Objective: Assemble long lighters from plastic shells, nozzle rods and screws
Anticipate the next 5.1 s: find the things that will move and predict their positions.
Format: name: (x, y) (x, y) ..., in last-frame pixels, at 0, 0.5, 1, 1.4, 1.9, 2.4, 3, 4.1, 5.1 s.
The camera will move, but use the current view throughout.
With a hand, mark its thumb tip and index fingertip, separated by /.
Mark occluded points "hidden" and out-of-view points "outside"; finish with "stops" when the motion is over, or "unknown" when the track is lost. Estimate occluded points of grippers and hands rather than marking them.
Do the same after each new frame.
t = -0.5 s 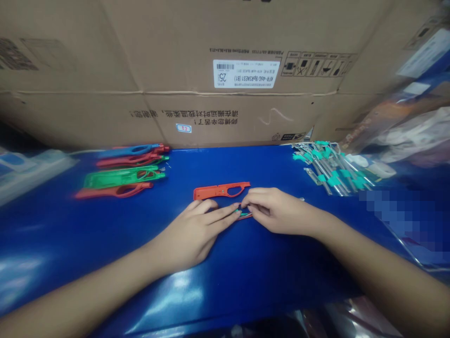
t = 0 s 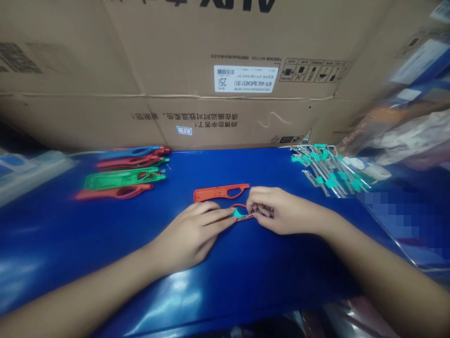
orange lighter body with green trigger and nozzle rod: (238, 214) (236, 214) (239, 209) (238, 211) (236, 216) (236, 217) (235, 218) (231, 220) (231, 221)
short metal tube insert: hidden hidden hidden (299, 166) (253, 195) (228, 213) (226, 217) (221, 215) (222, 217)
left hand: (218, 230)/(240, 219) (219, 227)/(235, 218) (218, 226)/(231, 219) (219, 225)/(226, 227) (222, 228)/(228, 216) (225, 225)/(226, 223) (225, 225)/(225, 220) (223, 221)/(223, 216) (224, 221)/(224, 216)
right hand: (262, 215)/(252, 216) (256, 213)/(254, 216) (299, 170)/(297, 165) (298, 173)/(294, 169) (252, 193)/(253, 186) (241, 217)/(235, 207) (248, 215)/(250, 216) (239, 216)/(241, 218) (239, 216)/(241, 219)

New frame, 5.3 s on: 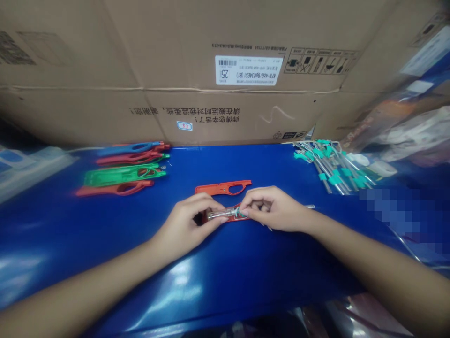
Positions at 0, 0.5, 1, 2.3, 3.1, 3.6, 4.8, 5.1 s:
left hand: (226, 218)/(226, 214) (226, 222)/(226, 217) (226, 217)/(226, 213) (227, 216)/(225, 213) (226, 216)/(225, 214) (225, 215)/(225, 214) (218, 226)/(225, 221) (218, 221)/(226, 217)

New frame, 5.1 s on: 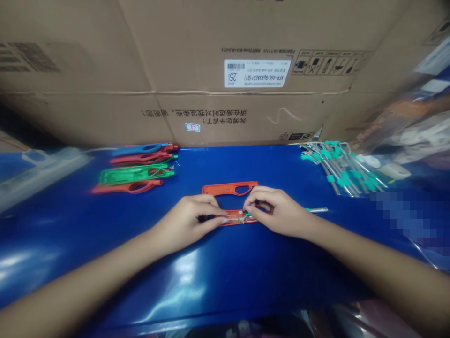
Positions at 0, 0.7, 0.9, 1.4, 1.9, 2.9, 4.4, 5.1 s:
orange lighter body with green trigger and nozzle rod: (236, 218) (238, 219) (238, 219) (238, 219) (238, 219) (240, 216) (240, 212) (243, 211)
left hand: (226, 220)/(233, 216) (229, 223)/(235, 218) (231, 224)/(233, 220) (231, 222)/(237, 219) (231, 225)/(236, 222) (227, 225)/(231, 221) (227, 219)/(232, 209) (222, 210)/(227, 195)
right hand: (252, 208)/(247, 214) (252, 208)/(249, 214) (252, 208)/(249, 213) (248, 214)/(247, 213) (248, 214)/(246, 214) (263, 215)/(260, 217) (254, 211)/(252, 208) (261, 190)/(258, 191)

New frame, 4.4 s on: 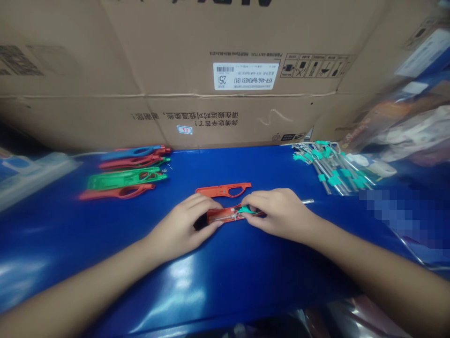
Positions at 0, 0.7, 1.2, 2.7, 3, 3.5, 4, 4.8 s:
orange lighter cover shell: (222, 191) (224, 191) (222, 190) (233, 213) stops
left hand: (220, 222)/(224, 212) (215, 214)/(219, 198) (206, 200)/(210, 196) (219, 226)/(226, 209) (220, 226)/(226, 208) (220, 225)/(225, 211) (219, 224)/(220, 213) (222, 222)/(224, 217)
right hand: (247, 212)/(246, 210) (253, 192)/(251, 193) (264, 213)/(250, 207) (243, 222)/(241, 207) (245, 223)/(242, 206) (248, 217)/(242, 207) (245, 218)/(241, 209) (244, 220)/(247, 216)

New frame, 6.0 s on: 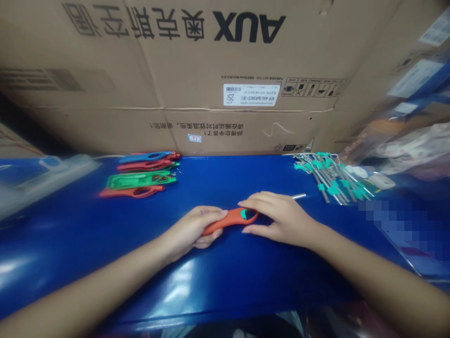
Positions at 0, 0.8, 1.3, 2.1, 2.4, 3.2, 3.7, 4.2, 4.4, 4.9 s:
orange lighter body with green trigger and nozzle rod: (232, 219) (233, 224) (232, 216) (225, 196) (227, 203) (228, 212) (230, 213) (232, 198) (231, 202) (231, 204)
orange lighter cover shell: (231, 217) (232, 222) (231, 213) (223, 195) (225, 202) (227, 211) (229, 211) (231, 197) (230, 201) (229, 203)
left hand: (228, 211)/(224, 226) (233, 231)/(243, 219) (229, 224)/(232, 215) (220, 201)/(221, 192) (221, 207)/(225, 197) (229, 221)/(228, 219) (228, 222)/(231, 216) (224, 208)/(223, 192) (225, 212)/(224, 197) (224, 215)/(225, 202)
right hand: (245, 230)/(240, 206) (248, 228)/(242, 224) (251, 220)/(258, 219) (274, 187)/(271, 184) (259, 204)/(252, 199) (263, 208)/(257, 206) (260, 209)/(258, 208) (269, 194)/(264, 191) (262, 199)/(261, 197) (261, 201)/(261, 199)

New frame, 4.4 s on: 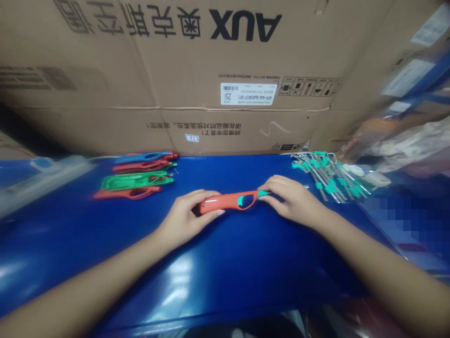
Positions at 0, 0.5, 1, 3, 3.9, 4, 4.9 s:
left hand: (223, 212)/(222, 197) (222, 215)/(223, 202) (221, 215)/(224, 205) (219, 216)/(219, 192) (209, 198)/(182, 180) (209, 197)/(182, 179) (204, 192)/(183, 174)

